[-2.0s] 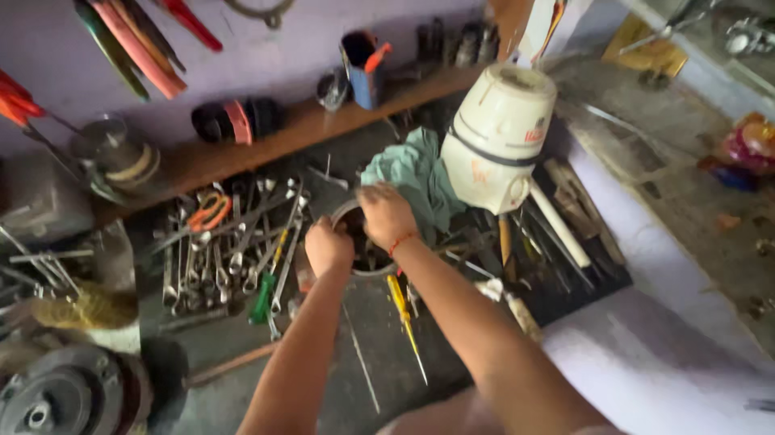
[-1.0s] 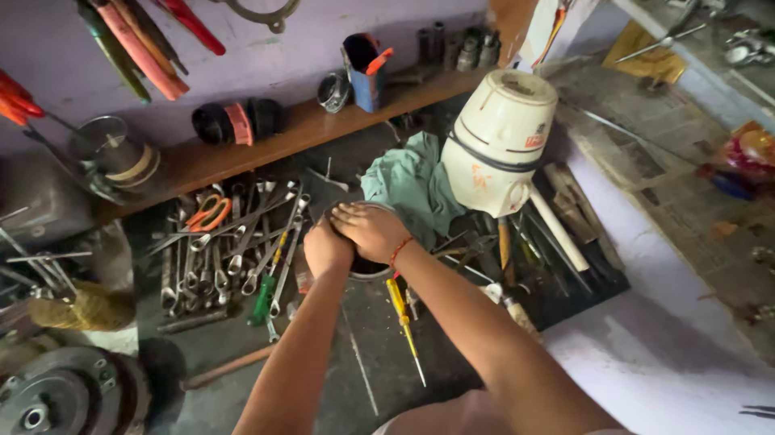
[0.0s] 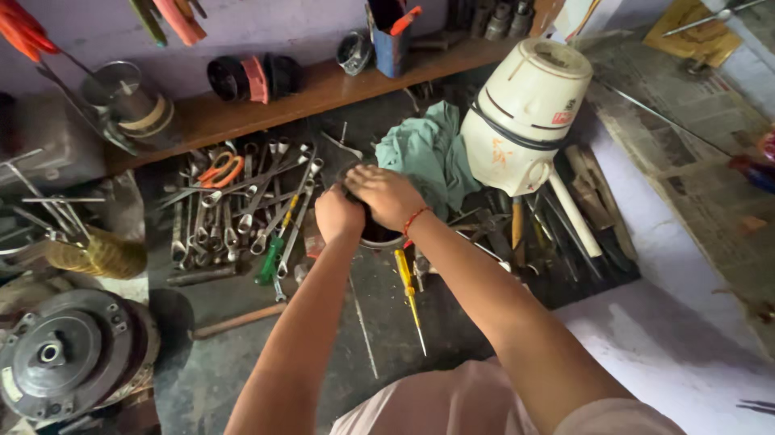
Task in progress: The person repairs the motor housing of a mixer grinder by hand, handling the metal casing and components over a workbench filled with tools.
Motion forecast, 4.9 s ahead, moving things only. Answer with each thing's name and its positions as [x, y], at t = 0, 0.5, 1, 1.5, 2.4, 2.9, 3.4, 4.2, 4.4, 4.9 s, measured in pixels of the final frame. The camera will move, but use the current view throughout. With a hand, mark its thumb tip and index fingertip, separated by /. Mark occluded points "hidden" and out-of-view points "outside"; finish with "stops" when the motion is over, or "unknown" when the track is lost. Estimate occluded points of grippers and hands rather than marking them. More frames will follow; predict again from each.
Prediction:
small piece of brown sandpaper: hidden hidden hidden hidden [372, 165] [368, 163] [369, 163] [429, 154] [455, 178] [457, 186]
left hand: [349, 193]/[345, 189] [349, 196]/[344, 192] [354, 191]/[351, 191] [355, 196]/[347, 196] [355, 198]/[346, 199] [355, 197]/[346, 200] [356, 197]/[347, 197] [386, 268]/[381, 237] [362, 222]/[359, 217] [370, 192]/[367, 200]
right hand: [370, 194]/[350, 178] [370, 192]/[351, 174] [375, 198]/[355, 179] [382, 193]/[363, 173] [383, 190]/[369, 167] [383, 189]/[368, 165] [382, 190]/[369, 166] [427, 144]/[418, 134] [459, 169]/[452, 161] [384, 229]/[385, 191]

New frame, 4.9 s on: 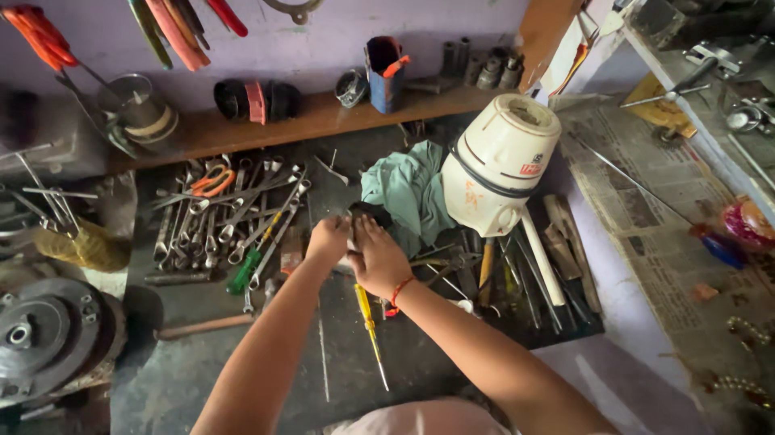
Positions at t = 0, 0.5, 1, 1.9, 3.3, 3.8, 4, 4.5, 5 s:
yellow screwdriver: [369, 327] [369, 327] [368, 320] [408, 270] [404, 280] [394, 259] [422, 268] [442, 267] [442, 267]
small piece of brown sandpaper: [430, 223] [432, 232] [433, 241] [433, 241] [433, 241] [433, 241] [433, 241] [426, 235] [431, 226]
left hand: [348, 217]/[346, 224] [351, 216]/[348, 224] [352, 222]/[352, 224] [352, 222]/[343, 228] [348, 217]/[342, 227] [350, 219]/[342, 230] [346, 219]/[340, 231] [363, 246]/[341, 241] [359, 244]/[346, 239]
right hand: [352, 254]/[358, 218] [354, 243]/[362, 210] [375, 310]/[362, 309] [416, 285]/[408, 267] [409, 283]/[403, 273] [398, 263]/[392, 252] [416, 266]/[411, 255] [418, 247]/[420, 234] [422, 226]/[429, 217]

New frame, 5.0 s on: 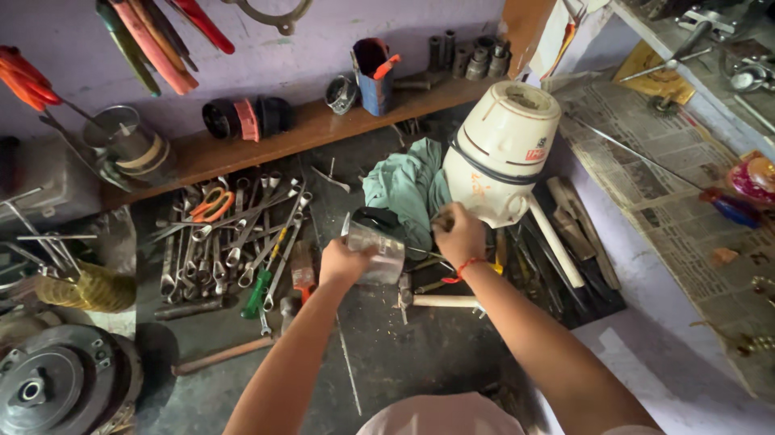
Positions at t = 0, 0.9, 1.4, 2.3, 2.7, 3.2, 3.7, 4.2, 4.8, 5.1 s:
small piece of brown sandpaper: [443, 221] [374, 226] [369, 240] [383, 241] [377, 233] [368, 250] [371, 241] [374, 238] [374, 234] [373, 248]
left hand: [373, 249]/[358, 245] [356, 222]/[348, 221] [357, 211]/[343, 208] stops
right hand: [434, 222]/[440, 212] [362, 237]/[365, 216] [358, 285]/[372, 236] [384, 235]/[375, 227] [376, 234]/[374, 225] [374, 247]/[376, 245] [371, 244]/[373, 232] [373, 235]/[373, 232] [373, 236]/[374, 231] [374, 243]/[377, 244]

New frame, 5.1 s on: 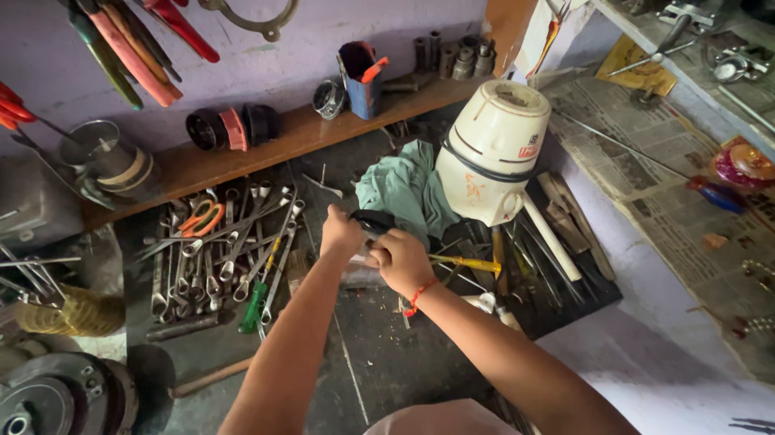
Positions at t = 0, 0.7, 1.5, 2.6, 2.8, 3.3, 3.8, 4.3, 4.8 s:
small piece of brown sandpaper: [374, 253] [374, 235] [374, 234] [379, 249] [381, 249] [383, 248] [381, 250] [378, 237] [378, 255]
right hand: [375, 248]/[378, 249] [368, 236]/[372, 232] [373, 239]/[376, 235] [374, 244]/[376, 245] [374, 246]/[379, 246] [381, 251]/[385, 251] [379, 247]/[380, 250] [377, 237]/[378, 238] [375, 243]/[376, 249]

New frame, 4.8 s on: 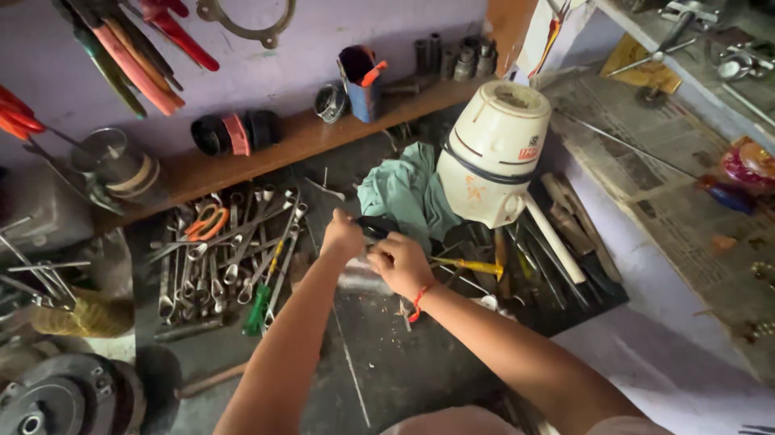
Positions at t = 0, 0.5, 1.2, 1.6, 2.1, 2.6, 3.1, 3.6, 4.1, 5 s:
small piece of brown sandpaper: [378, 257] [376, 235] [377, 250] [386, 244] [377, 263] [387, 248] [379, 245] [374, 242] [368, 252] hidden
right hand: [375, 246]/[376, 252] [368, 242]/[372, 239] [374, 248]/[376, 246] [379, 247]/[379, 246] [375, 260]/[373, 260] [380, 251]/[384, 249] [376, 243]/[376, 243] [371, 242]/[372, 238] [365, 246]/[368, 246] [343, 296]/[366, 241]

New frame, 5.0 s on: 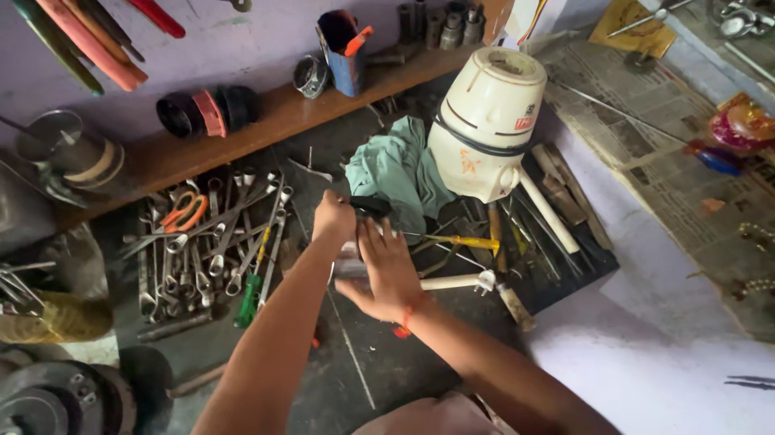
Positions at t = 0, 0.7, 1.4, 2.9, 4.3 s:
right hand: [341, 281]/[363, 223] [364, 326]/[362, 234] [373, 300]/[365, 218] [375, 292]/[367, 221] [362, 217]/[369, 221]

